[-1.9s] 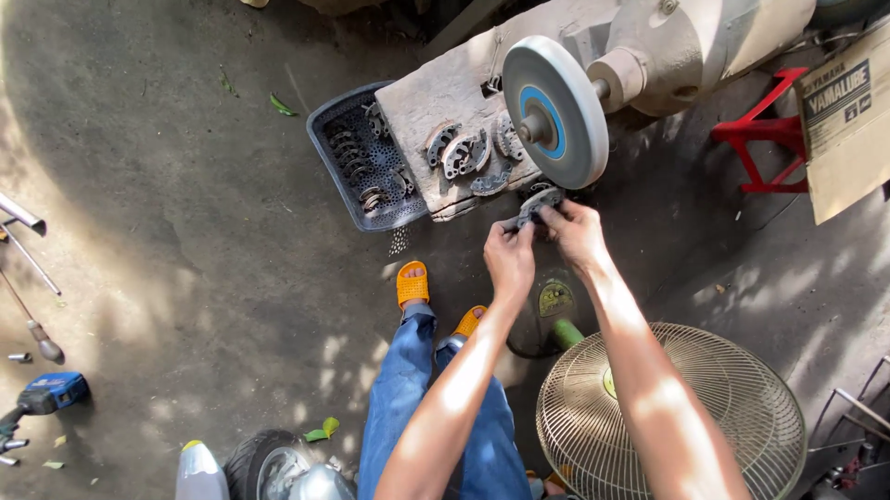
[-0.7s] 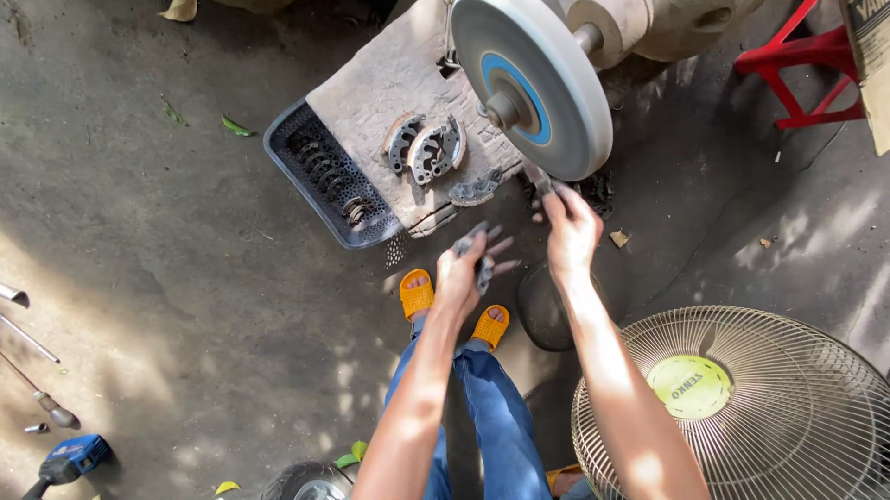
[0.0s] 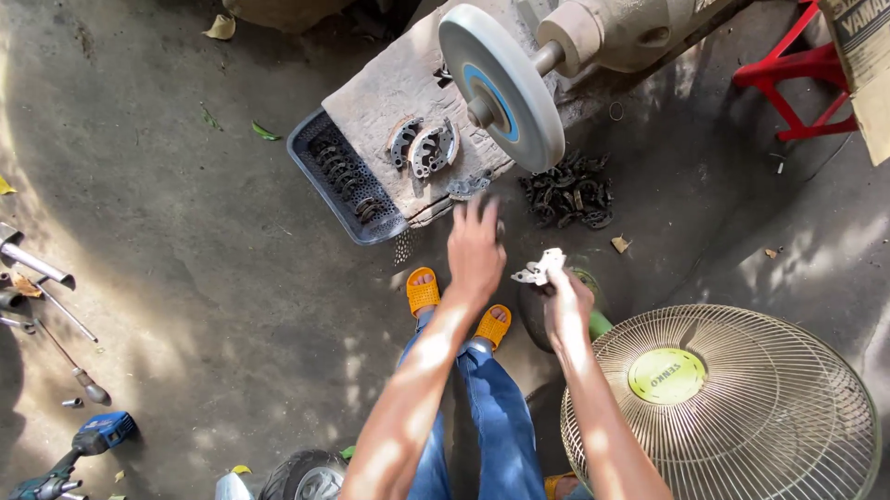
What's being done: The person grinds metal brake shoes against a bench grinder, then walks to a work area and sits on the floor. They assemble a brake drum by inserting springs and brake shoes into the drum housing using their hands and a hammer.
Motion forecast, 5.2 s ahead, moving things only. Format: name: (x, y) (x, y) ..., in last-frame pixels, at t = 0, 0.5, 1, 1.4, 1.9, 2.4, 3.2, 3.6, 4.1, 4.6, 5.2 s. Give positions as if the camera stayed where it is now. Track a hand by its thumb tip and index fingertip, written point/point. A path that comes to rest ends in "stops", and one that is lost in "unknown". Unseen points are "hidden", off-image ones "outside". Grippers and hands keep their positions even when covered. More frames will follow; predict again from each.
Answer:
curved metal brake shoe: (540, 268) (577, 242) (599, 157) (582, 154) (585, 154) (586, 162) (591, 156) (615, 174) (541, 286) (524, 285) (538, 238)
curved metal brake shoe: (469, 185) (438, 247) (477, 274) (470, 284) (466, 280) (465, 284) (456, 290) (464, 290) (406, 150) (409, 123) (409, 123)
left hand: (496, 226)/(499, 198) (439, 216)/(443, 224) (476, 258)/(478, 260) (471, 268)/(476, 269) (468, 262)/(473, 262) (465, 266)/(471, 266) (455, 272)/(463, 272) (465, 272)/(472, 271) (416, 173)/(406, 149) (429, 197)/(409, 164) (538, 243)/(526, 219)
right hand: (550, 267)/(550, 258) (598, 245)/(586, 234) (597, 157)/(599, 130) (564, 134)/(560, 129) (568, 128)/(561, 126) (574, 132)/(569, 126) (578, 127)/(572, 118) (624, 156)/(617, 142) (551, 276)/(537, 274) (540, 265)/(522, 260) (568, 218)/(553, 234)

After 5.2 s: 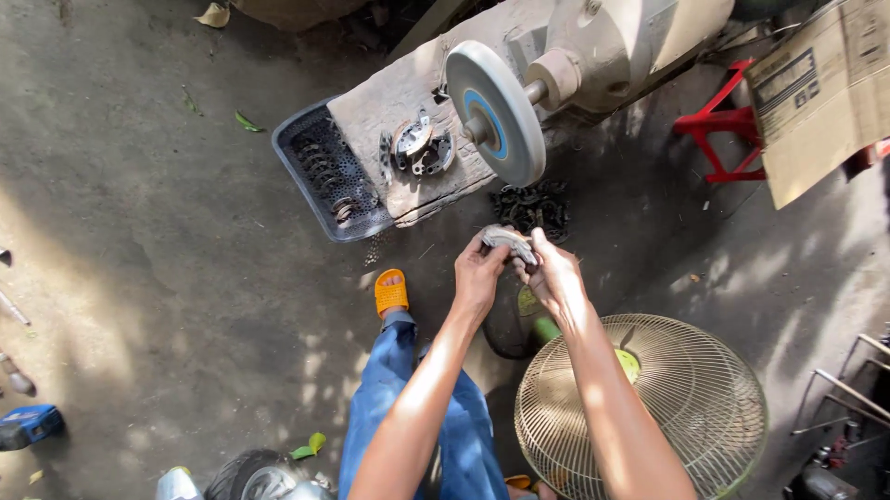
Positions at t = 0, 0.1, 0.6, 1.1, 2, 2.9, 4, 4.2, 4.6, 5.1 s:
curved metal brake shoe: (509, 243) (509, 227) (521, 198) (533, 193) (510, 197) (498, 222) (547, 157) (546, 158) (556, 169) (507, 246)
left hand: (509, 247)/(500, 226) (514, 228)/(506, 224) (518, 193)/(516, 189) (532, 191)/(529, 188) (512, 195)/(506, 187) (492, 231)/(479, 201) (481, 243)/(483, 234) (471, 244)/(475, 237) (489, 251)/(496, 245) (530, 250)/(521, 252)
right hand: (535, 228)/(521, 240) (529, 229)/(532, 228) (537, 195)/(547, 185) (549, 192)/(560, 180) (528, 198)/(544, 188) (502, 224)/(507, 212) (531, 148)/(522, 144) (538, 152)/(528, 146) (558, 162)/(548, 149) (560, 246)/(558, 246)

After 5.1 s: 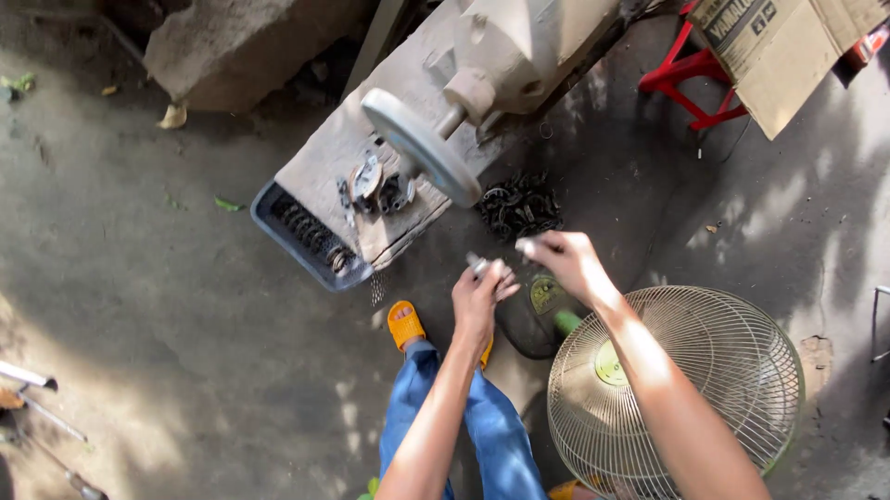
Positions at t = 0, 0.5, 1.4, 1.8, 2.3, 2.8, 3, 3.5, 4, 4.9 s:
curved metal brake shoe: (477, 264) (392, 288) (322, 187) hidden hidden hidden hidden hidden hidden hidden
bunch of metal brake shoes: (378, 190) (378, 190) (379, 172) (346, 185) (269, 201) (310, 234) (292, 234) (283, 238) (344, 287) (411, 314)
left hand: (498, 263)/(494, 265) (409, 293)/(409, 300) (328, 195)/(319, 197) (319, 186)/(312, 178) (272, 202)/(258, 170) (288, 207)/(307, 208) (268, 208)/(292, 200) (267, 211)/(286, 203) (314, 256)/(344, 249) (405, 293)/(420, 293)
right hand: (527, 251)/(527, 251) (510, 188)/(505, 180) (347, 169)/(372, 164) (337, 168)/(369, 168) (333, 183)/(349, 159) (286, 221)/(299, 218) (395, 199)/(408, 197) (358, 179)/(403, 183) (316, 317)/(336, 295) (526, 314)/(540, 309)

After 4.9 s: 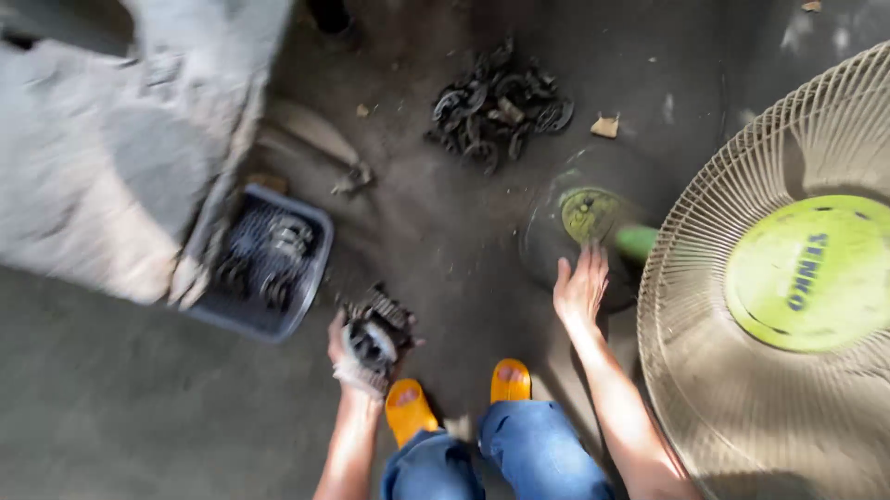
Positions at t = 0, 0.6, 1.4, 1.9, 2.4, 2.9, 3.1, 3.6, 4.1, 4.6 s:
bunch of metal brake shoes: (373, 340) (356, 412) hidden hidden hidden hidden hidden hidden outside outside
green electric fan: (779, 278) (788, 280) outside outside outside outside outside hidden hidden hidden
left hand: (340, 314)/(364, 305) (306, 368)/(356, 346) unknown
right hand: (562, 263)/(582, 245) (583, 362)/(591, 353) outside outside outside unknown

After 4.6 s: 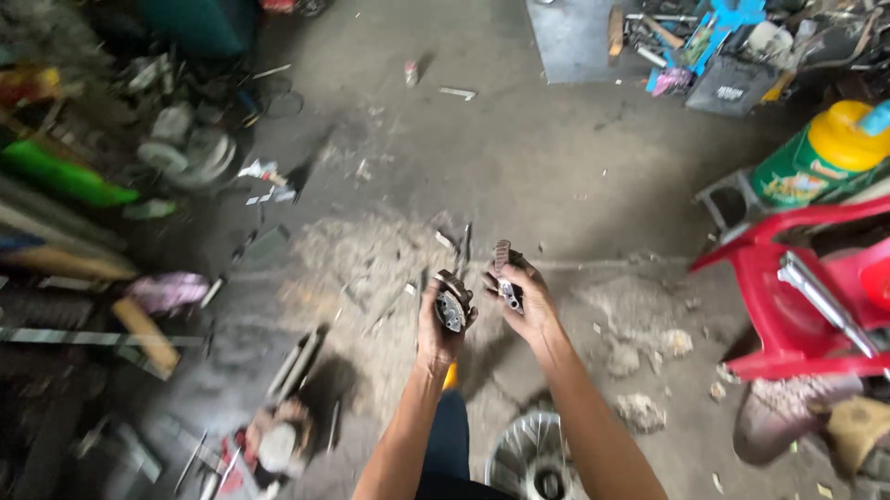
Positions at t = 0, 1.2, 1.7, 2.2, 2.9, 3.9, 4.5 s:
bunch of metal brake shoes: (452, 303) outside outside outside outside outside outside
left hand: (429, 273)/(449, 281) outside outside outside outside outside outside
right hand: (503, 265)/(507, 263) outside outside outside outside outside outside

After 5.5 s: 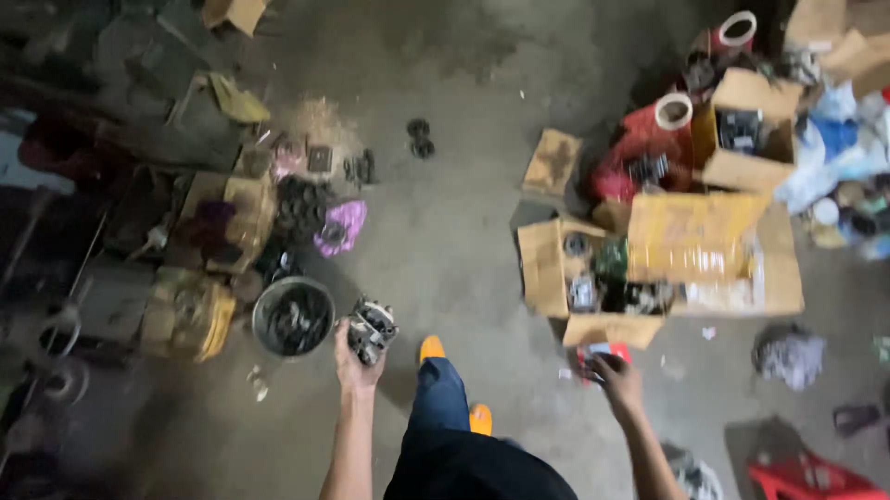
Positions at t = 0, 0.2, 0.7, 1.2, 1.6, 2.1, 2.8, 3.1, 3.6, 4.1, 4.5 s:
bunch of metal brake shoes: (370, 331) (371, 229) (390, 42) outside outside outside (398, 123) (403, 181) (403, 161) stops
left hand: (343, 320)/(356, 308) (350, 219)/(356, 214) (369, 30)/(380, 28) outside outside outside/(367, 1) (395, 115)/(395, 129) (400, 174)/(401, 184) (428, 131)/(425, 143) (421, 125)/(420, 138) (425, 148)/(410, 160)
right hand: (598, 360)/(593, 358) (542, 231)/(537, 230) (605, 29)/(605, 31) outside outside outside (386, 91)/(383, 104) (383, 105)/(381, 116) (393, 109)/(394, 114) (401, 111)/(399, 117) (384, 98)/(383, 104)

